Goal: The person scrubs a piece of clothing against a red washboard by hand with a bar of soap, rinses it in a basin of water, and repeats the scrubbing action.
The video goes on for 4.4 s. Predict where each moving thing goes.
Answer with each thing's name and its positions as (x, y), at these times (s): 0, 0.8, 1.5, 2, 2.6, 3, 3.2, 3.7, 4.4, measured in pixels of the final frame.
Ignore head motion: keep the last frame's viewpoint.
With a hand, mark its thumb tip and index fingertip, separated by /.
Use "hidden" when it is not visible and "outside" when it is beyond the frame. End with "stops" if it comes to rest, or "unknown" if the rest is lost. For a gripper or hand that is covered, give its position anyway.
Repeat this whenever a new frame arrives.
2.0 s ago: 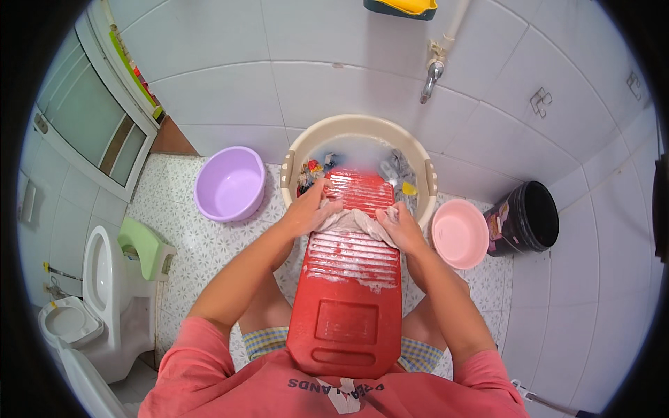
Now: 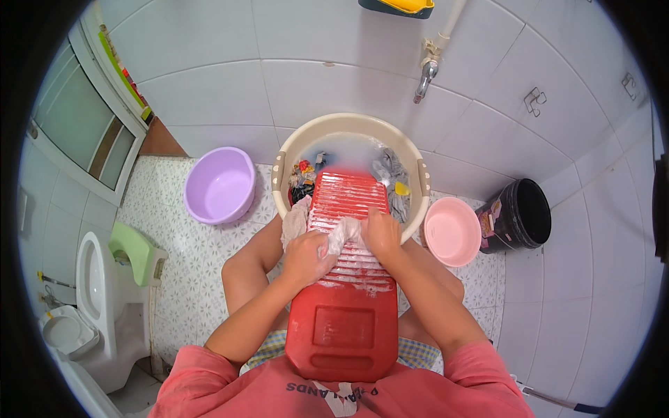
pale pink garment: (337, 235) (343, 229) (298, 228) (344, 226) (297, 229) (294, 226) (295, 224) (292, 227) (296, 218)
left hand: (331, 255)/(319, 252) (330, 233)/(323, 235) (349, 262)/(341, 261) (334, 209)/(328, 211) (342, 257)/(340, 251) (348, 247)/(340, 244) (352, 226)/(341, 228) (350, 241)/(341, 241) (350, 213)/(343, 212)
right hand: (365, 223)/(370, 222) (373, 236)/(380, 238) (356, 257)/(362, 261) (373, 232)/(378, 217) (349, 259)/(358, 258) (352, 245)/(361, 254) (357, 225)/(364, 232) (355, 241)/(362, 246) (355, 209)/(360, 212)

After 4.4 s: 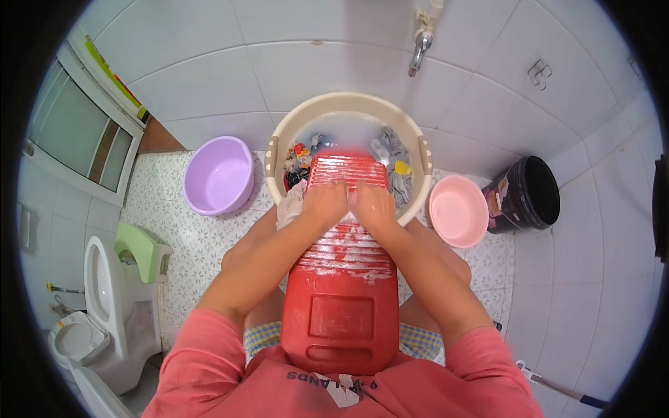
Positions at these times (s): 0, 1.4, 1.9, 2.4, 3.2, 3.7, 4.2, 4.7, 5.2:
pale pink garment: (293, 205) (334, 213) (334, 212) (296, 204) (293, 214) (343, 205) (328, 216) (326, 219) (326, 180)
left hand: (348, 197)/(342, 196) (319, 231)/(313, 200) (325, 222)/(314, 205) (351, 194)/(347, 185) (347, 243)/(342, 238) (320, 203)/(308, 195) (323, 199)/(324, 192) (325, 218)/(313, 208) (295, 162)/(302, 163)
right hand: (354, 193)/(359, 195) (369, 222)/(379, 201) (369, 218)/(379, 209) (361, 184)/(366, 187) (356, 237)/(362, 231) (378, 199)/(381, 199) (362, 229)/(367, 233) (356, 229)/(361, 232) (375, 203)/(379, 196)

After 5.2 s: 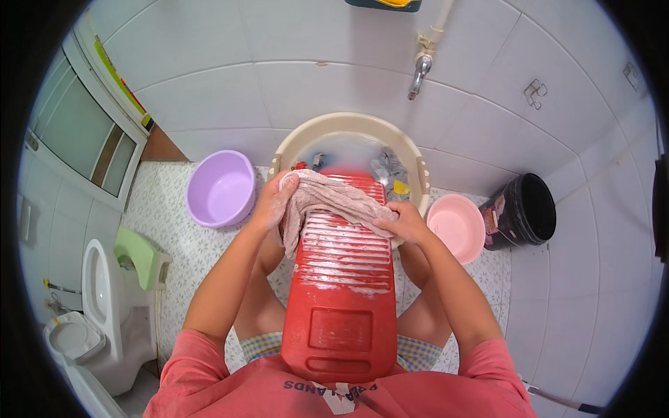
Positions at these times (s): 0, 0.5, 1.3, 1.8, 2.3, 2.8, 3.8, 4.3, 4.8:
pale pink garment: (328, 198) (336, 238) (330, 231) (297, 228) (298, 224) (297, 225) (333, 215) (341, 218) (302, 221)
left hand: (299, 180)/(305, 181) (339, 250)/(332, 246) (292, 237)/(291, 222) (347, 263)/(343, 251) (345, 246)/(339, 246) (347, 253)/(342, 247) (322, 205)/(312, 195) (294, 211)/(295, 206) (352, 232)/(343, 222)
right hand: (375, 221)/(379, 214) (354, 229)/(360, 233) (366, 241)/(374, 235) (355, 260)/(362, 264) (353, 250)/(359, 254) (351, 253)/(355, 250) (370, 227)/(376, 208) (403, 218)/(400, 213) (359, 219)/(365, 219)

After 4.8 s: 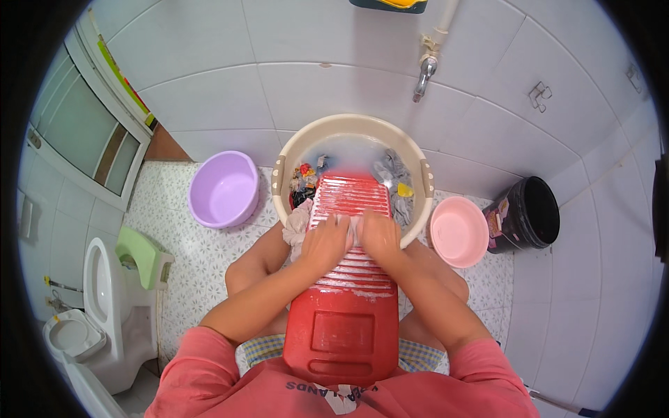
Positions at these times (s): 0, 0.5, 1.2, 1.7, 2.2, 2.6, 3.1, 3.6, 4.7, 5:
pale pink garment: (303, 223) (299, 219) (301, 215) (350, 213) (346, 234) (324, 224) (328, 221) (303, 216) (297, 217) (297, 232)
left hand: (353, 235)/(345, 224) (353, 224)/(346, 226) (354, 216)/(344, 218) (345, 207)/(334, 209) (312, 227)/(299, 222) (338, 240)/(339, 230) (345, 232)/(337, 224) (352, 208)/(350, 201) (351, 211)/(345, 206) (349, 250)/(349, 241)
right hand: (361, 222)/(366, 222) (359, 215)/(365, 220) (360, 210)/(365, 210) (364, 197)/(371, 200) (394, 224)/(395, 227) (358, 211)/(363, 210) (365, 204)/(371, 203) (362, 208)/(367, 206) (358, 209)/(362, 207) (359, 241)/(362, 241)

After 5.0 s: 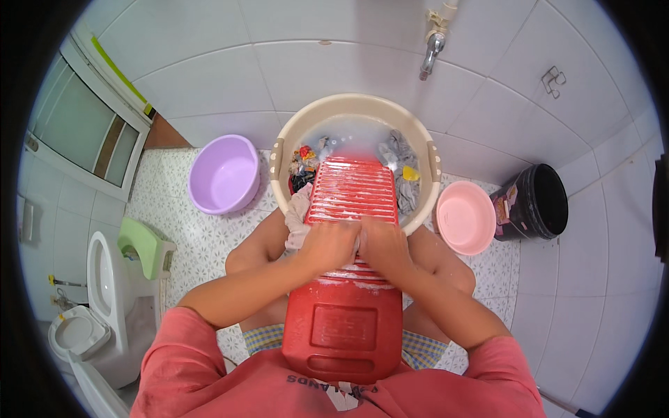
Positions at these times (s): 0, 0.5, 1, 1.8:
pale pink garment: (299, 217) (300, 215) (346, 192) (344, 204)
left hand: (354, 237)/(354, 227) (354, 238)/(350, 230) (315, 195)/(304, 192) (309, 193)/(314, 197)
right hand: (365, 227)/(368, 227) (363, 235)/(369, 233) (398, 170)/(404, 173) (379, 208)/(378, 202)

